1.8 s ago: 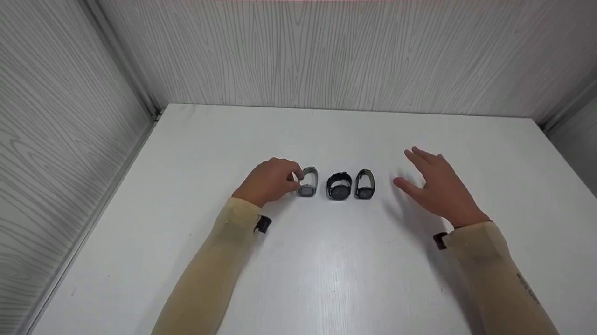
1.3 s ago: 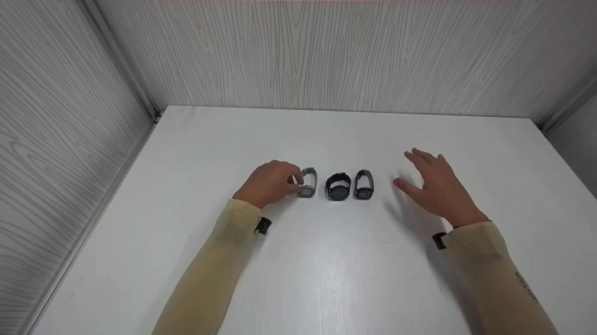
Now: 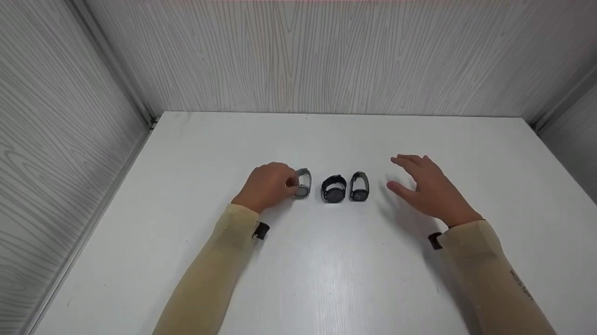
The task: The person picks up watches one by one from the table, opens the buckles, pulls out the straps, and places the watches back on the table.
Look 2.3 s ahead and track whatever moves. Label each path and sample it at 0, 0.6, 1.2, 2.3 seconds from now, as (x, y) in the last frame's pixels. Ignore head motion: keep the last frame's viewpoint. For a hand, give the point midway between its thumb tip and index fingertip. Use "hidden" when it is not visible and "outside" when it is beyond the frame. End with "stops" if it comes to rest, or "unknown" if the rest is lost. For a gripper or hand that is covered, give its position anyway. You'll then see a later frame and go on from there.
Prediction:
light gray wristwatch: (303, 184) (307, 169) (312, 164) (326, 156)
left hand: (292, 185) (297, 174) (300, 170) (313, 163)

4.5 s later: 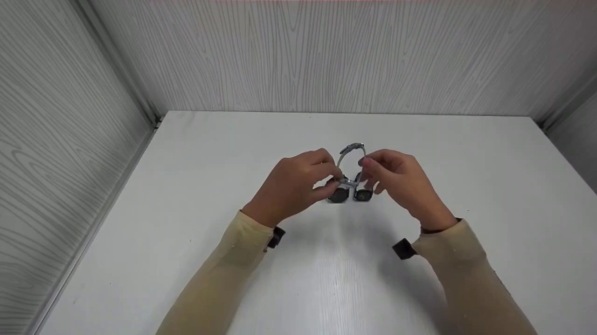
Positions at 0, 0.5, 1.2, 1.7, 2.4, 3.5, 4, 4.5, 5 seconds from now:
light gray wristwatch: (351, 167) (360, 182) (347, 181) (348, 191) (350, 187) (350, 184) (350, 187) (350, 193) (351, 196)
left hand: (333, 178) (343, 173) (340, 180) (339, 188) (337, 185) (334, 183) (351, 180) (348, 183) (353, 188)
right hand: (357, 160) (366, 176) (354, 173) (356, 181) (360, 175) (363, 173) (358, 179) (358, 182) (357, 184)

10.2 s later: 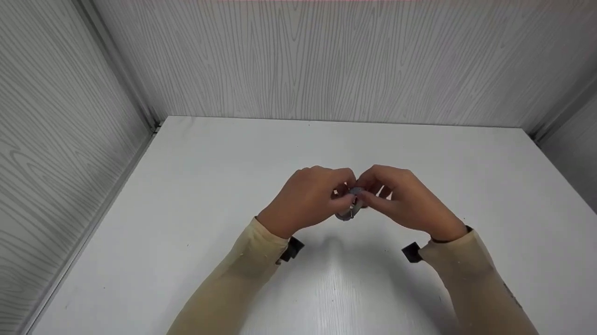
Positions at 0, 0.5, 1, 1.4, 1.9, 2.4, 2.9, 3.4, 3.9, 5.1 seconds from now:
light gray wristwatch: (351, 205) (352, 203) (350, 208) (349, 209) (348, 210) (351, 209) (350, 209) (353, 203) (349, 206) (342, 214)

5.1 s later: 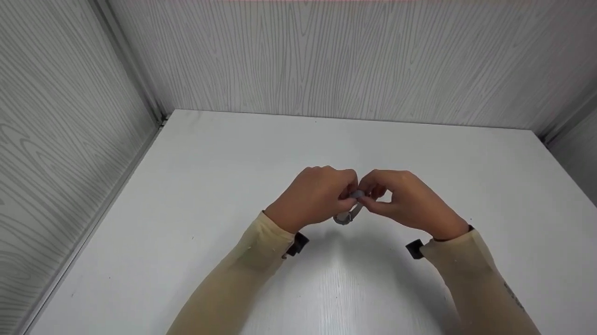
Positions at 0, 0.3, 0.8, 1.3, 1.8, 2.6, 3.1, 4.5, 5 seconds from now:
light gray wristwatch: (349, 209) (351, 207) (349, 204) (355, 199) (355, 203) (354, 204) (352, 207) (357, 198) (355, 198)
left hand: (347, 192) (348, 192) (346, 188) (352, 184) (356, 186) (353, 189) (352, 192) (356, 181) (355, 180)
right hand: (355, 195) (355, 195) (354, 193) (361, 181) (359, 185) (358, 190) (357, 193) (364, 181) (367, 181)

